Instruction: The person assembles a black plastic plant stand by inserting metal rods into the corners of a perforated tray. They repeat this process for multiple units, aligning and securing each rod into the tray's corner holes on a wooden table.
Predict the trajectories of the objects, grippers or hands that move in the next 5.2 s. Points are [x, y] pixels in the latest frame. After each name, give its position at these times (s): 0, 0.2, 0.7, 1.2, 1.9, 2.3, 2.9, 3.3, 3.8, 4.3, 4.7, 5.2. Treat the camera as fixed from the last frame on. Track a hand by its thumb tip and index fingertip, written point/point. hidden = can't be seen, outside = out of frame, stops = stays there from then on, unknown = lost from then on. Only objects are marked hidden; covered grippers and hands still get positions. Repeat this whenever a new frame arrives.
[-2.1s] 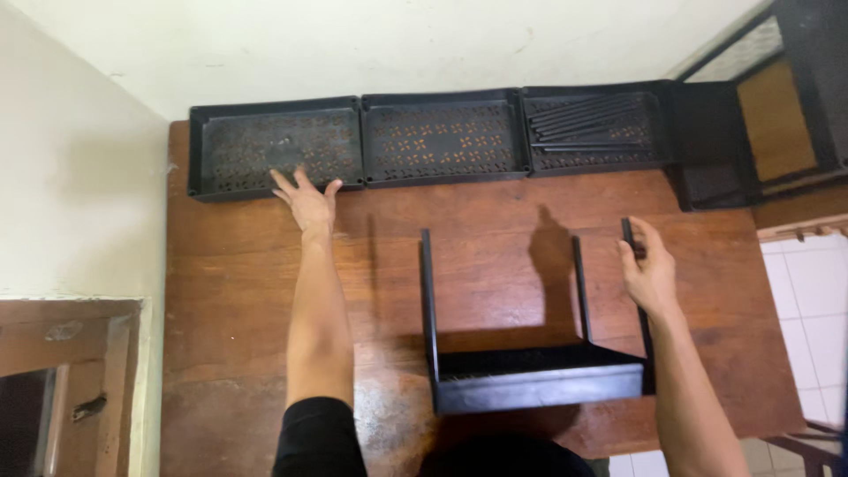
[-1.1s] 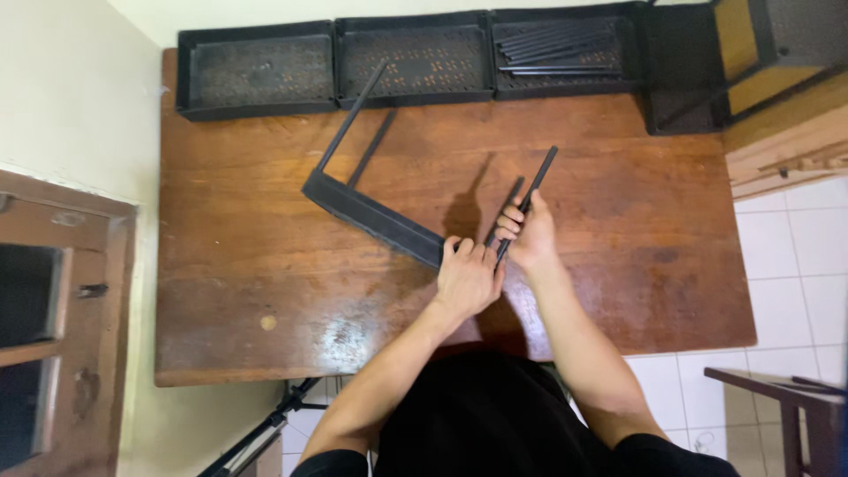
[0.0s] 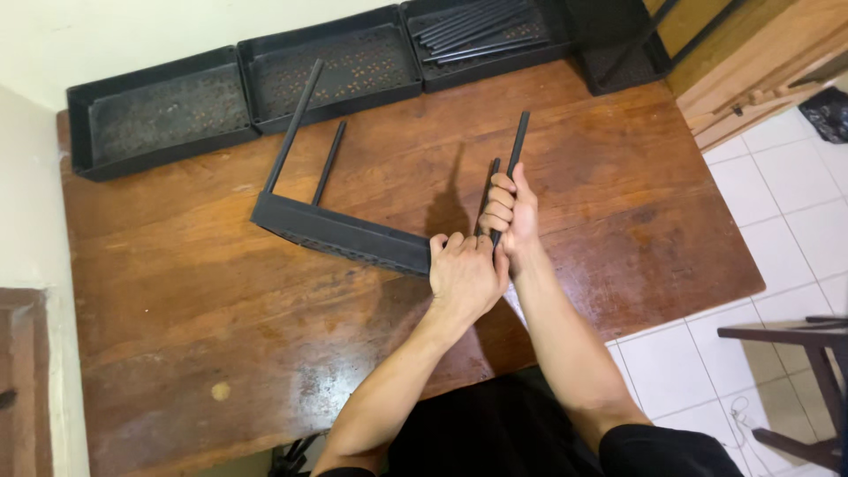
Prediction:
black perforated tray with four rods: [364, 240] [377, 247] [401, 227] [405, 232] [430, 212] [434, 214] [434, 213] [443, 214] [435, 211] [408, 233] [368, 237] [384, 243]
left hand: [502, 250]/[487, 256] [505, 245]/[491, 251] [501, 257]/[492, 243] [501, 260]/[497, 257] [482, 291]/[478, 288] [482, 289]/[477, 285] [481, 292]/[470, 277] [475, 308]/[470, 277] [482, 298]/[478, 269] [473, 307]/[464, 285] [427, 317]/[424, 292] [392, 297]/[388, 277]
right hand: [524, 160]/[516, 190] [523, 153]/[511, 188] [494, 188]/[514, 216] [501, 234]/[515, 247] [468, 297]/[490, 299] [465, 288]/[483, 294] [468, 285]/[494, 284] [471, 289]/[495, 285] [471, 283]/[486, 285] [543, 260]/[561, 266] [574, 220]/[563, 246] [535, 286]/[511, 281]

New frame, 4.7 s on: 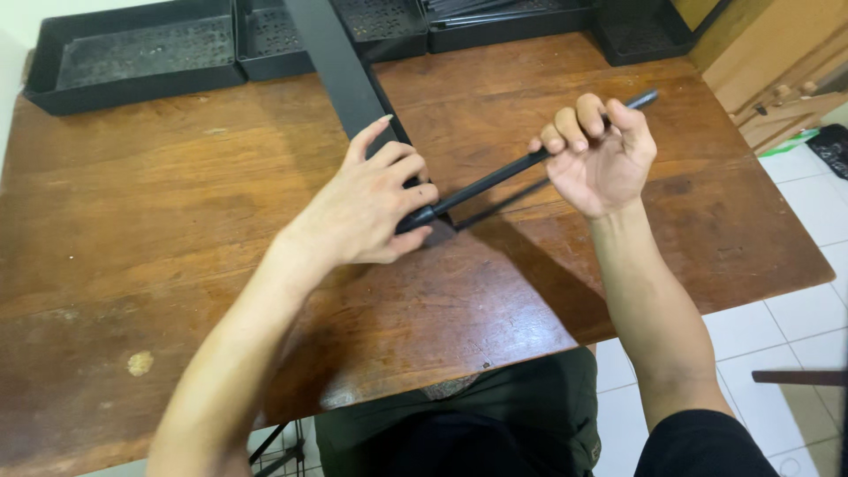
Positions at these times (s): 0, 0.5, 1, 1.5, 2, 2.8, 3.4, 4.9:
black perforated tray with four rods: [364, 113] [384, 122] [382, 97] [387, 91] [388, 93] [401, 87] [379, 124] [336, 138]
left hand: [427, 234]/[426, 202] [387, 204]/[384, 173] [351, 115]/[319, 105] [357, 115]/[325, 111] [353, 115]/[324, 107] [370, 128]/[349, 112] [435, 230]/[423, 185] [501, 180]/[483, 173]
right hand: [617, 104]/[602, 139] [565, 194]/[534, 199] [343, 152]/[357, 134] [368, 175]/[380, 146] [422, 198]/[443, 195] [386, 176]/[419, 171] [474, 212]/[489, 204] [531, 81]/[523, 98]

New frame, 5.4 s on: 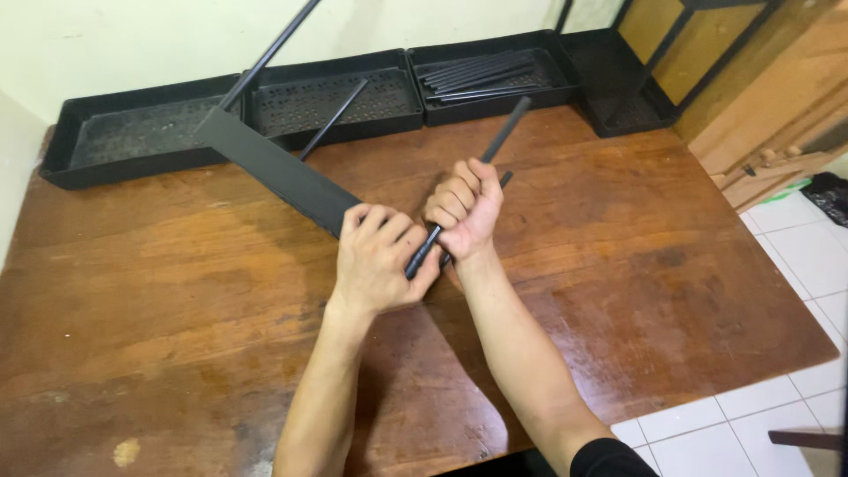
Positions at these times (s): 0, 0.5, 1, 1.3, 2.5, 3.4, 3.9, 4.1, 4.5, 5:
black perforated tray with four rods: [311, 192] [320, 190] [318, 192] [317, 199] [407, 207] [287, 224] [389, 221] [422, 220] [418, 210] [426, 218]
left hand: [436, 250]/[421, 241] [432, 243]/[418, 233] [443, 239]/[426, 232] [448, 239]/[428, 240] [355, 286]/[348, 264] [391, 282]/[381, 277] [419, 301]/[409, 284] [425, 304]/[418, 289] [435, 308]/[421, 287] [340, 253]/[331, 235]
right hand: [476, 156]/[480, 193] [467, 163]/[477, 196] [472, 145]/[482, 178] [469, 143]/[483, 176] [513, 150]/[532, 147] [422, 236]/[399, 242] [396, 229]/[415, 253] [384, 248]/[415, 265] [404, 271]/[433, 282] [431, 285]/[461, 294]

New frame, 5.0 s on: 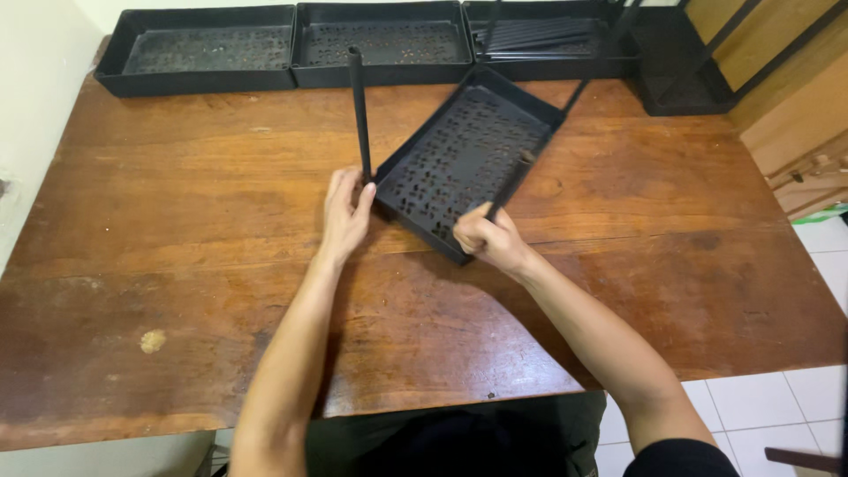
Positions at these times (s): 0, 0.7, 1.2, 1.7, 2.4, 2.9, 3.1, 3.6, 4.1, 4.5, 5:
black perforated tray with four rods: [468, 162] [320, 162] [397, 123] [409, 119] [411, 112] [422, 125] [430, 119] [413, 129] [407, 166] [414, 159] [421, 153]
left hand: [376, 187]/[370, 169] [392, 226]/[389, 199] [448, 219]/[442, 203] [456, 213]/[449, 199] [483, 202]/[476, 190] [547, 190]/[529, 185] [555, 197]/[537, 191] [564, 196]/[539, 193] [559, 258]/[520, 205] [557, 240]/[523, 207] [551, 238]/[521, 207]
right hand: [464, 226]/[492, 241] [449, 241]/[467, 251] [458, 226]/[479, 221] [463, 205]/[480, 206] [480, 186]/[482, 173] [595, 141]/[584, 136] [602, 119]/[591, 155] [590, 127]/[588, 162] [588, 122]/[578, 131] [597, 124]/[592, 150] [596, 134]/[593, 159]

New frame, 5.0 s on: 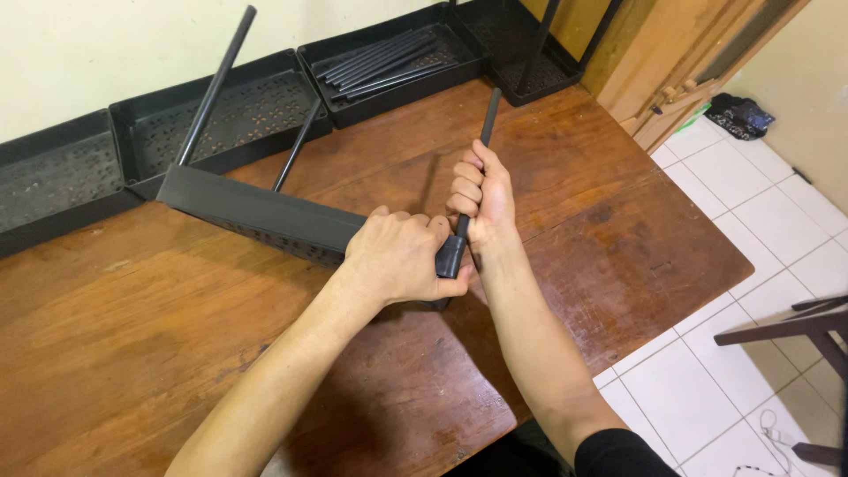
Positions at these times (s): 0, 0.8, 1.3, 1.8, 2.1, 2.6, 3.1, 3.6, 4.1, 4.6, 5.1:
black perforated tray with four rods: [302, 228] [261, 228] [253, 239] [276, 230] [269, 236] [246, 271] [264, 272] [266, 245] [269, 241] [272, 247] [273, 250]
left hand: [466, 270]/[426, 247] [349, 360]/[345, 327] [355, 375]/[345, 347] [344, 373]/[342, 343] [353, 369]/[345, 333] [288, 362]/[267, 364] [275, 374]/[264, 358] [376, 330]/[332, 314] [376, 309]/[354, 315] [379, 319]/[349, 312] [378, 326]/[345, 316]
right hand: [473, 138]/[479, 164] [402, 323]/[414, 300] [374, 358]/[393, 318] [381, 349]/[398, 325] [379, 344]/[388, 317] [418, 349]/[425, 336] [374, 263]/[361, 254] [339, 284]/[372, 289] [344, 308]/[379, 305] [337, 300]/[373, 296] [341, 296]/[375, 291]

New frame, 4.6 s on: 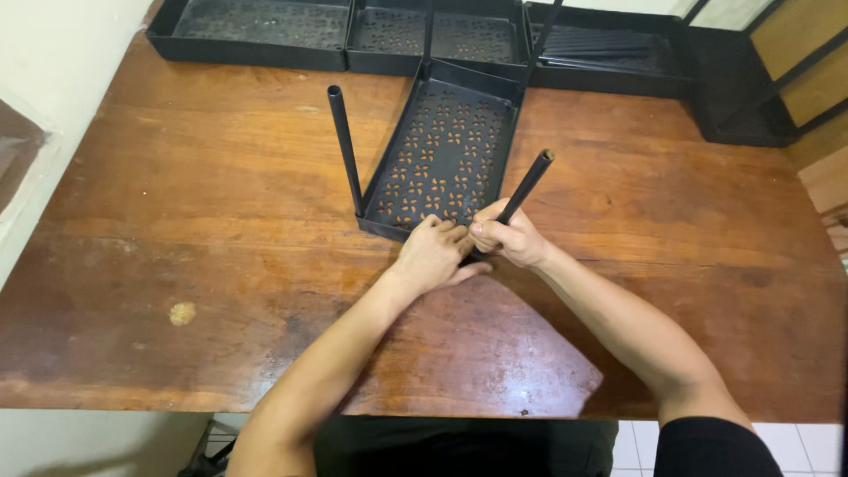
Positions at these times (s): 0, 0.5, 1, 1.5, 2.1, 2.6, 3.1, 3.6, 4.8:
black perforated tray with four rods: [444, 156] [444, 158] [439, 156] [454, 161] [494, 177] [509, 189] [518, 203] [521, 202] [530, 203]
left hand: [489, 267]/[463, 248] [484, 272]/[459, 249] [483, 268]/[457, 250] [479, 275]/[458, 254] [402, 236]/[396, 216] [411, 160]/[389, 188] [422, 155]/[397, 184] [430, 160]/[402, 189] [427, 153]/[422, 195]
right hand: [475, 227]/[503, 242] [482, 225]/[510, 238] [477, 225]/[497, 249] [469, 231]/[489, 256] [487, 242]/[486, 216] [464, 240]/[476, 235] [462, 246]/[471, 245] [466, 247]/[479, 248] [504, 262]/[528, 244]

